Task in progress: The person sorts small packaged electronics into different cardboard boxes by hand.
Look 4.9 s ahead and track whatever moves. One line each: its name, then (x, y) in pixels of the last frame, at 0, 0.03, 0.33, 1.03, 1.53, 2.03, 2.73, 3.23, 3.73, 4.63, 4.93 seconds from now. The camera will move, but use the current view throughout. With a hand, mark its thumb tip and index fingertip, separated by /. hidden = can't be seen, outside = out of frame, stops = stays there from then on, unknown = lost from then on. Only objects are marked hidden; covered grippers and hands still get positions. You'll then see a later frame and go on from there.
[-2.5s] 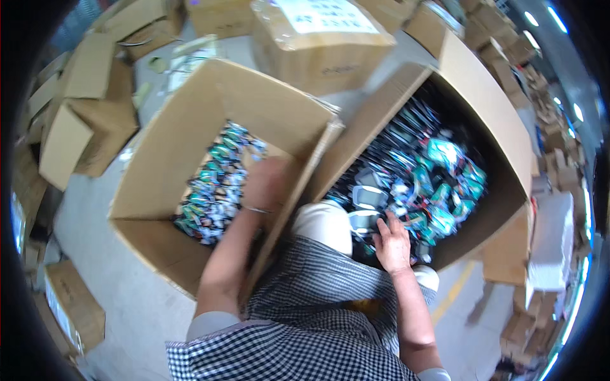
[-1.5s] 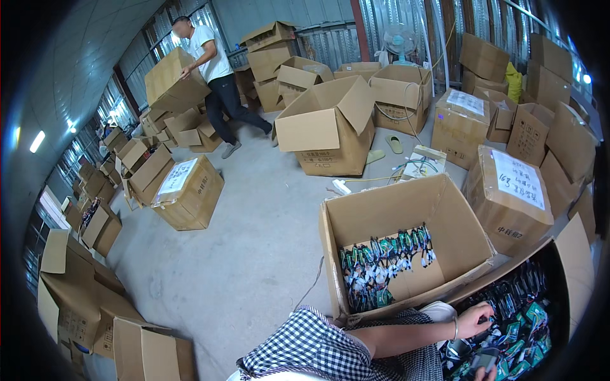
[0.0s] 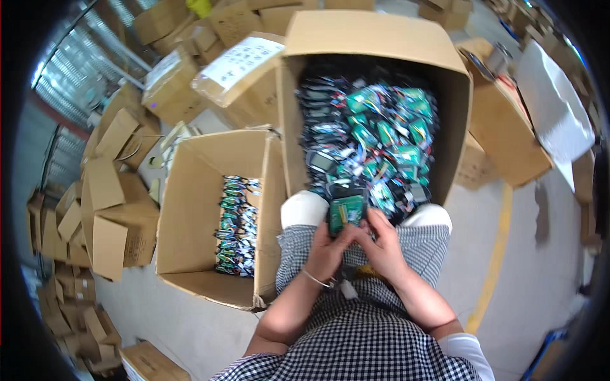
stacked display modules with green circuit boards: (347, 211) (343, 212) (278, 219) (315, 234) (319, 236) (324, 238) (357, 257) (347, 239) (338, 238) (320, 252) (320, 252)
yellow rubber band: hidden hidden hidden hidden hidden (386, 262) (384, 264) (440, 244) (378, 240) hidden hidden
left hand: (349, 224)/(348, 211) (346, 224)/(344, 210) (286, 235)/(286, 221) (320, 248)/(318, 233) (323, 249)/(322, 236) (328, 252)/(329, 240) (350, 265)/(362, 259) (342, 249)/(353, 239) (346, 259)/(348, 245) (331, 204)/(325, 192) (347, 208)/(334, 192)
right hand: (357, 230)/(361, 208) (361, 230)/(366, 208) (387, 248)/(387, 242) (383, 268)/(381, 265) (382, 268)/(380, 266) (388, 265)/(389, 261) (392, 256)/(392, 251) (439, 257)/(418, 220) (392, 234)/(381, 204) (360, 201)/(374, 188) (352, 199)/(364, 189)

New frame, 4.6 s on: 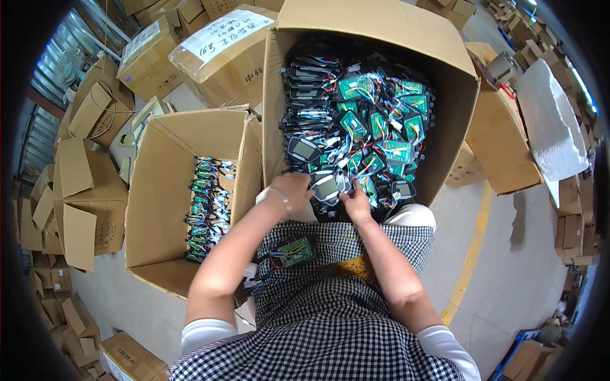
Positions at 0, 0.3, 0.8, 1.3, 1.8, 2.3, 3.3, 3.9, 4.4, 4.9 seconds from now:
black display module with wires: (327, 186) (328, 184) (347, 196) (378, 224) (341, 202) (391, 159) (366, 204) (382, 218) (335, 219) (353, 229)
black display module with wires: hidden hidden hidden hidden hidden (324, 119) (370, 193) (377, 213) (325, 215) (351, 223)
left hand: (309, 197)/(304, 183) (326, 202)/(313, 184) (345, 192)/(344, 186) (344, 136)/(329, 137) (348, 140)/(332, 131) (332, 121)/(334, 107) (375, 224)/(370, 190) (374, 238)/(373, 212) (328, 235)/(328, 215) (345, 238)/(347, 223)
right hand: (339, 194)/(355, 181) (332, 192)/(344, 182) (357, 197)/(362, 182) (390, 224)/(386, 219) (358, 219)/(350, 200) (399, 174)/(405, 165) (379, 221)/(394, 206) (390, 206)/(399, 187) (357, 223)/(357, 218) (365, 228)/(367, 225)

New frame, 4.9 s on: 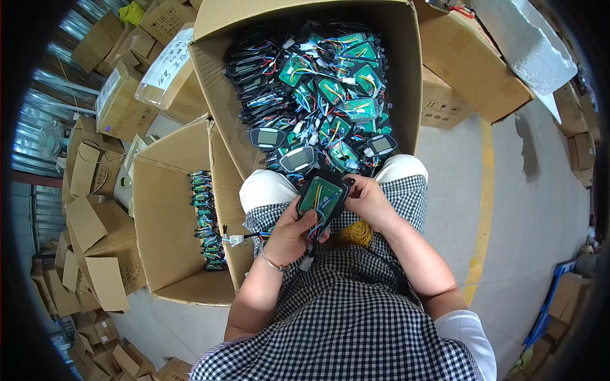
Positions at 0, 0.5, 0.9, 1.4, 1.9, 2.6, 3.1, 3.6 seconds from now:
stacked display modules with green circuit boards: hidden hidden hidden hidden (301, 240) (199, 228) (257, 227) (257, 234)
black display module with wires: (321, 199) (308, 194) (347, 218) (311, 224) (298, 234) (199, 226) (258, 227) (258, 234)
black display module with wires: (321, 193) (316, 191) (347, 216) (311, 218) (297, 232) (199, 226) (258, 227) (258, 234)
yellow rubber band: hidden (345, 192) (330, 189) (306, 219) hidden hidden hidden hidden
left hand: (315, 210)/(319, 194) (294, 210)/(313, 195) (327, 224)/(333, 209) (305, 235)/(299, 211) (296, 253)/(288, 232) (214, 242)/(182, 216) (251, 225)/(252, 215) (259, 230)/(253, 218)
right hand: (339, 195)/(340, 192) (406, 212)/(376, 176) (327, 199)/(317, 159) (335, 210)/(322, 185) (340, 202)/(335, 197) (329, 203)/(321, 191) (376, 237)/(371, 224) (343, 218)/(341, 206)

